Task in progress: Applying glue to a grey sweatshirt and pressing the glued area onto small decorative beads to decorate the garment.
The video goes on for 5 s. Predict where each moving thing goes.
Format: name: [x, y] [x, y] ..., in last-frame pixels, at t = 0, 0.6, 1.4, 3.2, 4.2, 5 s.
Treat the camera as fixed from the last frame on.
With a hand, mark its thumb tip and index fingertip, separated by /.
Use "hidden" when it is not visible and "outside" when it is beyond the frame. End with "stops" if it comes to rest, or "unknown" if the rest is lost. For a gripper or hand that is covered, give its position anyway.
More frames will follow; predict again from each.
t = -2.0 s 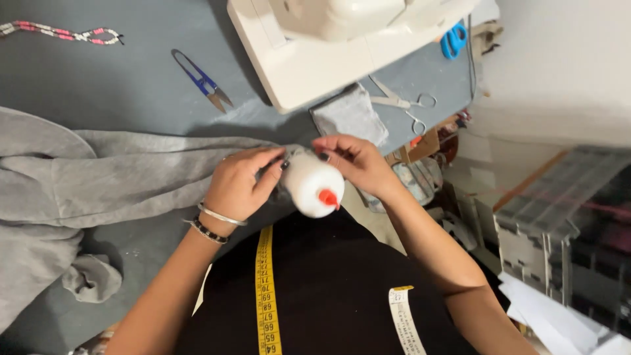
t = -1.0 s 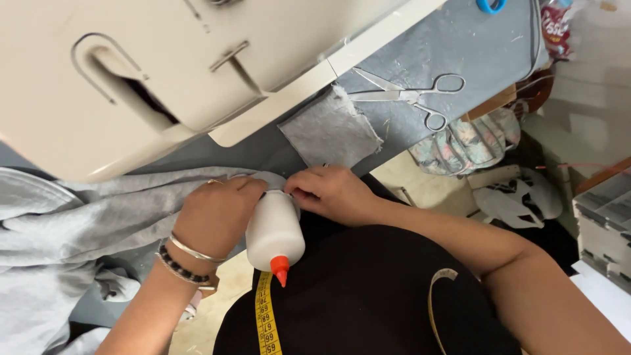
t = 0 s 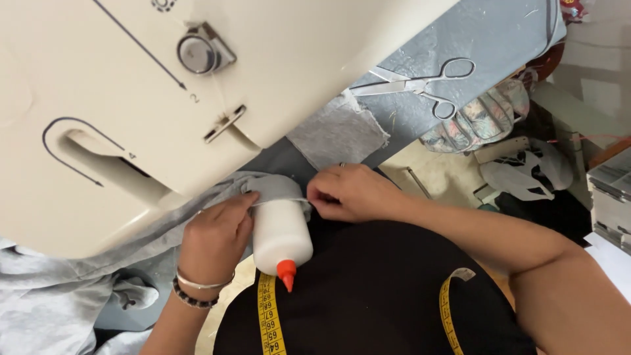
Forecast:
white glue bottle with orange cap: [281, 237] [284, 233] [293, 209] [277, 234] [277, 234] [284, 234]
grey sweatshirt: [64, 281] [71, 247] [45, 231] [99, 194] [99, 194] [54, 277]
black sequined pincushion: hidden hidden outside hidden [365, 145] [339, 145]
left hand: [244, 212]/[255, 196] [250, 198]/[257, 185] [253, 185]/[253, 187] unknown
right hand: [317, 203]/[315, 200] [276, 195]/[272, 187] [259, 177]/[255, 172] [325, 165]/[321, 157] [378, 123]/[369, 116] [364, 155]/[358, 153]

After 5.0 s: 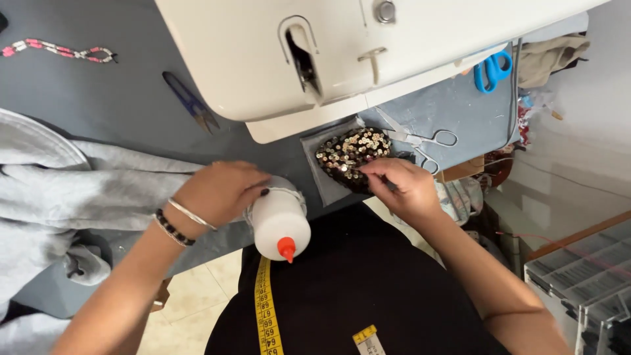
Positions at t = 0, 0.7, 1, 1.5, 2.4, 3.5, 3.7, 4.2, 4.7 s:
grey sweatshirt: [59, 197] [69, 190] [68, 193] [73, 192] [83, 192] [78, 192] [77, 192] [74, 196] [104, 205]
black sequined pincushion: [352, 156] [339, 148] stops
left hand: [264, 190]/[270, 183] [254, 188]/[256, 191] [258, 194]/[255, 202] [256, 179]/[258, 182] [260, 189]/[262, 185] [249, 195]/[257, 186] [251, 191]/[260, 186] [252, 221]/[240, 205] [255, 225]/[251, 216]
right hand: [366, 173]/[362, 169] [294, 180]/[290, 179] [282, 191]/[281, 190] [273, 190]/[271, 189] [273, 188]/[278, 182] [272, 187]/[264, 182] [267, 187]/[257, 181] [244, 200]/[236, 193] [245, 202]/[245, 198]

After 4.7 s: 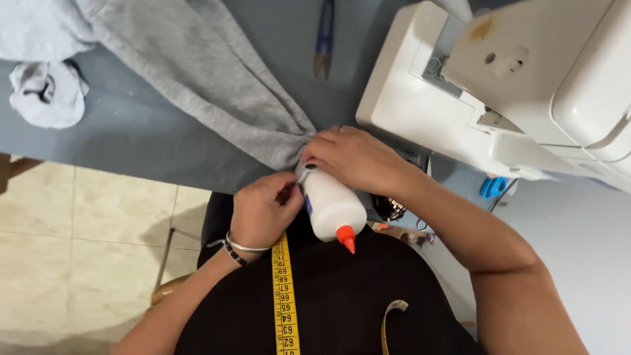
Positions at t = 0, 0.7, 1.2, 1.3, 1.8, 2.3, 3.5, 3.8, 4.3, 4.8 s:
white glue bottle with orange cap: [332, 206] [308, 221] [309, 216] [310, 216] [313, 211] [316, 204] [319, 200] [320, 202] [327, 199] [331, 200]
grey sweatshirt: [163, 54] [182, 53] [179, 53] [177, 51] [171, 41] [173, 33] [171, 30] [170, 29] [176, 24] [187, 27]
left hand: [297, 186]/[297, 175] [298, 195]/[308, 184] [300, 179]/[314, 175] [301, 178]/[314, 173] [304, 170]/[310, 172] [300, 164]/[307, 164] [314, 162]/[316, 149] [316, 159]/[319, 154] stops
right hand: [310, 160]/[307, 156] [335, 187]/[328, 188] [333, 172]/[324, 167] [332, 173]/[325, 167] [337, 161]/[333, 156] [335, 158]/[331, 153] [333, 162]/[331, 155] [337, 158]/[334, 151] [336, 158]/[333, 152] [339, 155]/[337, 149]

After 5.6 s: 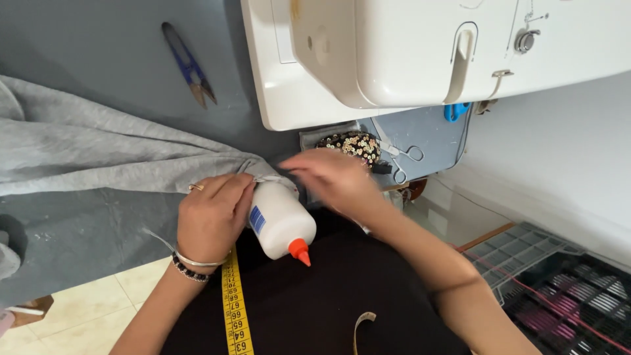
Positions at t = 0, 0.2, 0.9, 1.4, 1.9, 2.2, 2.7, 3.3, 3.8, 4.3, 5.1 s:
white glue bottle with orange cap: [281, 219] [282, 218] [282, 214] [271, 220] [268, 220] [270, 219] [273, 222] [278, 217] [281, 212] stops
grey sweatshirt: [79, 143] [77, 140] [16, 143] [14, 154] [9, 151] [11, 151] [13, 148] [20, 146] stops
left hand: [252, 184]/[250, 177] [252, 183]/[252, 177] [247, 175]/[251, 171] [241, 177]/[245, 172] [241, 187]/[240, 181] [241, 182]/[239, 178] [240, 182]/[240, 180] [245, 182]/[243, 179] stops
right hand: [296, 167]/[286, 163] [359, 153]/[351, 148] [284, 185]/[281, 184] [255, 186]/[258, 178] [247, 188]/[259, 180] [245, 187]/[263, 180] [244, 183]/[258, 178] [264, 185]/[262, 185] [261, 179]/[262, 177] [270, 177]/[270, 170] [275, 168]/[274, 170]

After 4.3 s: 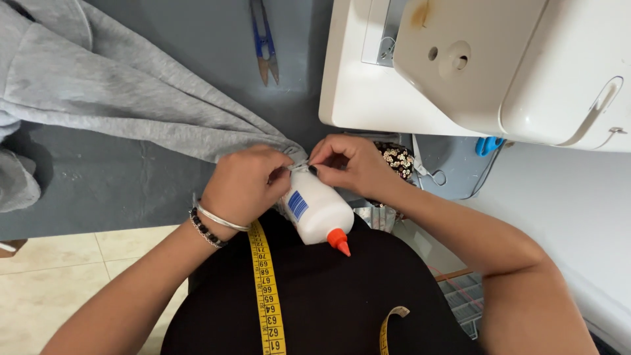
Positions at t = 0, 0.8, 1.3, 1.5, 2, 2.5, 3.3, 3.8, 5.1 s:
grey sweatshirt: [89, 84] [86, 84] [92, 86] [92, 85] [98, 88] [98, 86] [95, 89] [93, 89] [95, 99]
left hand: [289, 174]/[289, 168] [285, 172]/[287, 166] [289, 173]/[291, 167] [289, 172]/[291, 167] [290, 173]/[291, 168] [292, 182]/[297, 175] [278, 177]/[289, 166] [275, 175]/[286, 170] [284, 203]/[277, 196]
right hand: [313, 172]/[313, 165] [325, 165]/[324, 167] [322, 173]/[321, 171] [319, 177]/[320, 174] [315, 174]/[316, 169] [308, 167]/[309, 163] [299, 162]/[298, 153] [298, 172]/[294, 157] [297, 171]/[293, 165]

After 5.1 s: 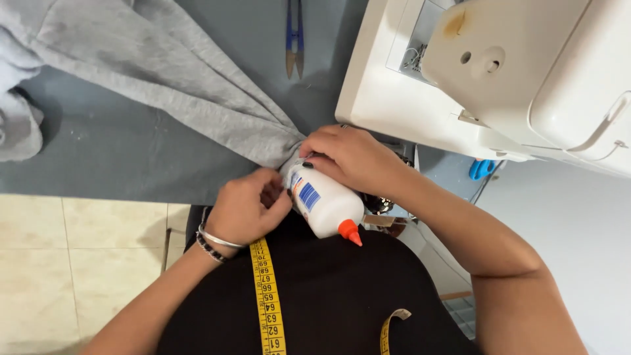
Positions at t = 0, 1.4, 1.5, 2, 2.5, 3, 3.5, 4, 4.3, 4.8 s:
white glue bottle with orange cap: [324, 200] [271, 218] [277, 215] [278, 211] [284, 211] [291, 216] [291, 221] [301, 223] stops
grey sweatshirt: [123, 59] [94, 64] [93, 60] [88, 60] [67, 45] [60, 47] [44, 41] [60, 48] [58, 42] [61, 42]
left hand: [289, 194]/[282, 187] [242, 189]/[249, 173] [243, 186]/[247, 173] [249, 178]/[252, 165] [253, 180]/[255, 166] [249, 209]/[251, 166] [244, 199]/[257, 183] [259, 208]/[250, 197] [256, 206]/[251, 206] [259, 206]/[264, 202]
right hand: [308, 163]/[304, 157] [269, 176]/[262, 168] [271, 169]/[266, 161] [276, 160]/[269, 154] [276, 167]/[271, 155] [298, 162]/[292, 154] [277, 181]/[271, 178] [282, 189]/[273, 189] [278, 193]/[270, 192] [282, 186]/[276, 174]

